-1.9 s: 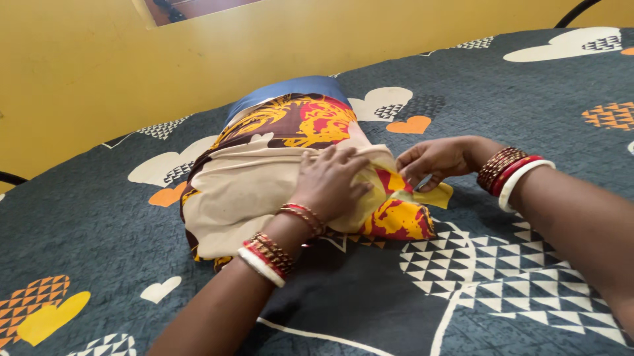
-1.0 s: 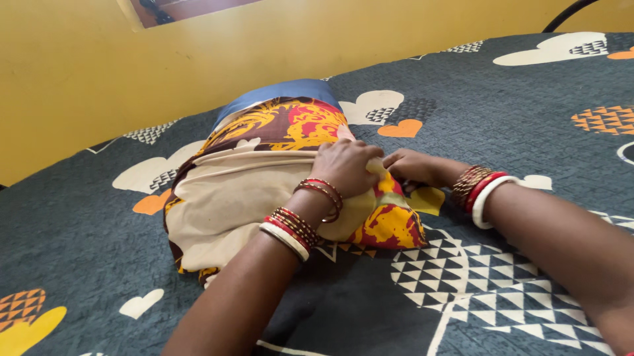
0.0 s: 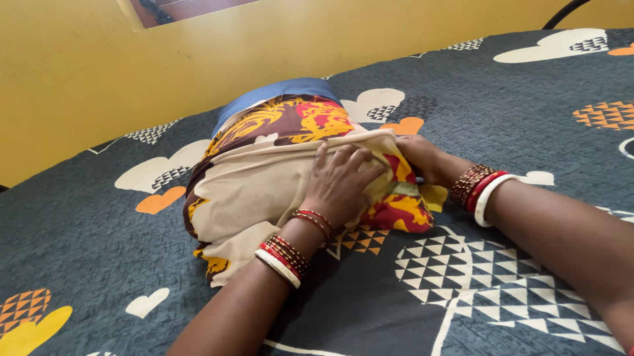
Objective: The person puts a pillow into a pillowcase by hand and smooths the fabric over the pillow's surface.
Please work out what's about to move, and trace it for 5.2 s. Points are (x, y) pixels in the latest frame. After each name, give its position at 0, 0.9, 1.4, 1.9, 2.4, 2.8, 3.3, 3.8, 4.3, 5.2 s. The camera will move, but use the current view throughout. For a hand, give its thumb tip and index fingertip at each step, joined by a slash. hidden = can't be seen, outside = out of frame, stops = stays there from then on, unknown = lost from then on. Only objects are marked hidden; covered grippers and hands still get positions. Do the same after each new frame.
cream, red and yellow patterned pillowcase: (290, 178) (275, 174) (279, 174) (287, 172) (281, 175) (270, 174) (269, 179) (305, 179) (302, 182) (307, 180)
left hand: (370, 196)/(384, 167) (354, 162)/(350, 145) (365, 165)/(362, 146) (364, 165)/(363, 158) (366, 182)/(358, 154) (350, 177)/(342, 137) (347, 168)/(338, 150) (275, 129)/(273, 132) (223, 154)/(226, 149) (261, 149)/(251, 137)
right hand: (388, 143)/(379, 151) (378, 169)/(367, 164) (393, 145)/(376, 152) (386, 139)/(372, 146) (381, 138)/(375, 144) (399, 143)/(380, 160) (413, 200)/(419, 201) (361, 133)/(352, 134) (358, 140)/(351, 141) (338, 116)/(346, 112)

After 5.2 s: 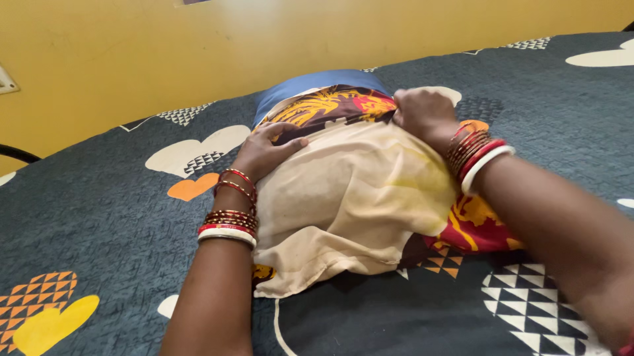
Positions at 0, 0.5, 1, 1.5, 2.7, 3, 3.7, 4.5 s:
cream, red and yellow patterned pillowcase: (352, 183) (347, 183) (353, 184) (351, 164) (363, 178) (298, 172) (296, 187) (298, 172)
blue pillow: (322, 80) (321, 77) (317, 79) (359, 79) (321, 76) (356, 82) (371, 92) (372, 86)
left hand: (305, 144)/(294, 129) (245, 147)/(241, 147) (236, 177)/(257, 170) (254, 119)/(254, 108) (378, 146)/(359, 126) (420, 148)/(404, 119) (392, 183)/(397, 163) (371, 243)/(381, 215)
right hand: (394, 113)/(403, 109) (414, 141)/(414, 142) (438, 141)/(429, 152) (445, 146)/(435, 149) (425, 135)/(407, 132) (400, 176)/(385, 173) (381, 238)/(375, 240) (378, 216)/(374, 225)

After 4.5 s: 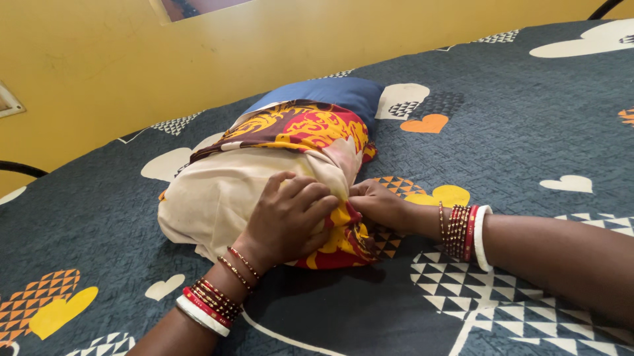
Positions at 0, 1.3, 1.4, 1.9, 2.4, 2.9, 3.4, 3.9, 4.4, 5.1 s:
cream, red and yellow patterned pillowcase: (269, 170) (269, 167) (272, 170) (248, 175) (244, 174) (257, 180) (266, 182) (256, 183) (279, 167) (280, 175)
left hand: (330, 225)/(335, 201) (339, 214)/(334, 214) (345, 224)/(344, 218) (319, 180)/(323, 160) (317, 180)/(326, 149) (334, 171)/(329, 162) (346, 163)/(344, 165) (334, 175)/(326, 170) (287, 220)/(301, 185) (280, 218)/(272, 184)
right hand: (346, 204)/(345, 213) (355, 194)/(360, 210) (355, 196)/(359, 206) (351, 180)/(364, 191) (341, 172)/(342, 187) (343, 186)/(344, 200) (357, 203)/(358, 214) (371, 215)/(377, 225) (350, 205)/(351, 215) (354, 193)/(353, 202)

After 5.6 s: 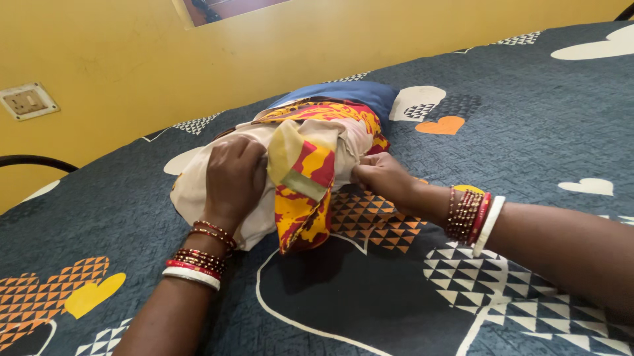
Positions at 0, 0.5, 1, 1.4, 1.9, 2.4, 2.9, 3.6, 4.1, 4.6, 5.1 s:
cream, red and yellow patterned pillowcase: (287, 163) (294, 163) (298, 161) (263, 164) (288, 173) (296, 170) (292, 151) (269, 170) (267, 150) (261, 170) (257, 176)
blue pillow: (347, 93) (346, 88) (342, 90) (340, 93) (345, 92) (346, 92) (354, 86) (355, 97) (348, 98) (350, 110) (351, 109)
left hand: (266, 157)/(261, 154) (307, 192)/(293, 190) (318, 181)/(301, 185) (324, 175)/(314, 174) (384, 210)/(393, 180) (413, 225)/(407, 212) (306, 202)/(277, 205) (331, 226)/(340, 177) (256, 186)/(277, 157) (299, 227)/(297, 184) (321, 217)/(323, 209)
right hand: (355, 173)/(359, 184) (379, 195)/(374, 202) (369, 217)/(378, 233) (393, 196)/(395, 211) (388, 196)/(391, 202) (396, 171)/(389, 178) (380, 173)/(376, 164) (369, 149)/(372, 155) (339, 143)/(336, 155) (352, 177)/(357, 183) (350, 183)/(351, 184)

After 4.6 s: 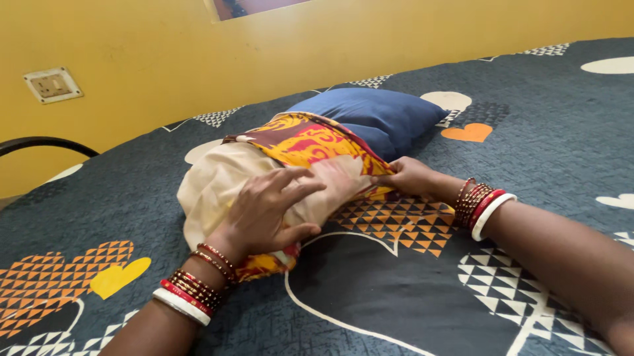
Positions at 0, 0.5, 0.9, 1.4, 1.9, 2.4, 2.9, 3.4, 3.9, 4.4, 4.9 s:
cream, red and yellow patterned pillowcase: (282, 168) (278, 174) (280, 175) (278, 175) (283, 173) (291, 178) (283, 182) (281, 198) (283, 201) (283, 190) (284, 189)
left hand: (317, 228)/(319, 185) (339, 219)/(342, 211) (338, 210)/(338, 207) (339, 201)/(341, 203) (329, 216)/(341, 203) (273, 228)/(277, 211) (276, 233)/(285, 228) (316, 275)/(324, 281) (281, 231)/(273, 218) (254, 219)/(248, 218) (333, 266)/(330, 228)
right hand: (372, 180)/(377, 186) (370, 186)/(371, 187) (371, 190)/(375, 190) (338, 214)/(348, 229) (345, 201)/(360, 215) (332, 243)/(344, 232) (306, 209)/(317, 185) (317, 206)/(318, 192) (336, 226)/(348, 216) (350, 213)/(358, 205) (344, 240)/(343, 228)

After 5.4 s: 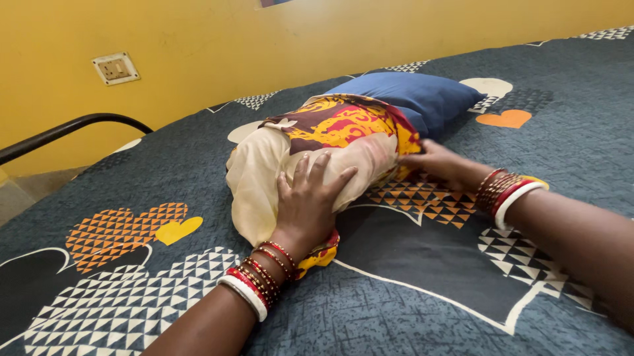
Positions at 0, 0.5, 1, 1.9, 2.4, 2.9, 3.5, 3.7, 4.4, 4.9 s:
cream, red and yellow patterned pillowcase: (317, 153) (305, 150) (312, 153) (314, 160) (313, 156) (310, 157) (315, 158) stops
left hand: (334, 198)/(353, 168) (279, 176)/(295, 160) (320, 193)/(338, 176) (316, 231)/(289, 229) (350, 249)/(347, 230) (343, 215)/(327, 214) (340, 202)/(328, 191) (346, 202)/(330, 196) (338, 202)/(330, 193) (332, 196)/(331, 195)
right hand: (402, 157)/(406, 150) (372, 159)/(367, 160) (403, 156)/(405, 152) (338, 207)/(342, 202) (371, 186)/(377, 179) (376, 179)/(377, 171) (352, 201)/(350, 198) (352, 197)/(352, 198) (377, 214)/(376, 219) (360, 212)/(360, 219)

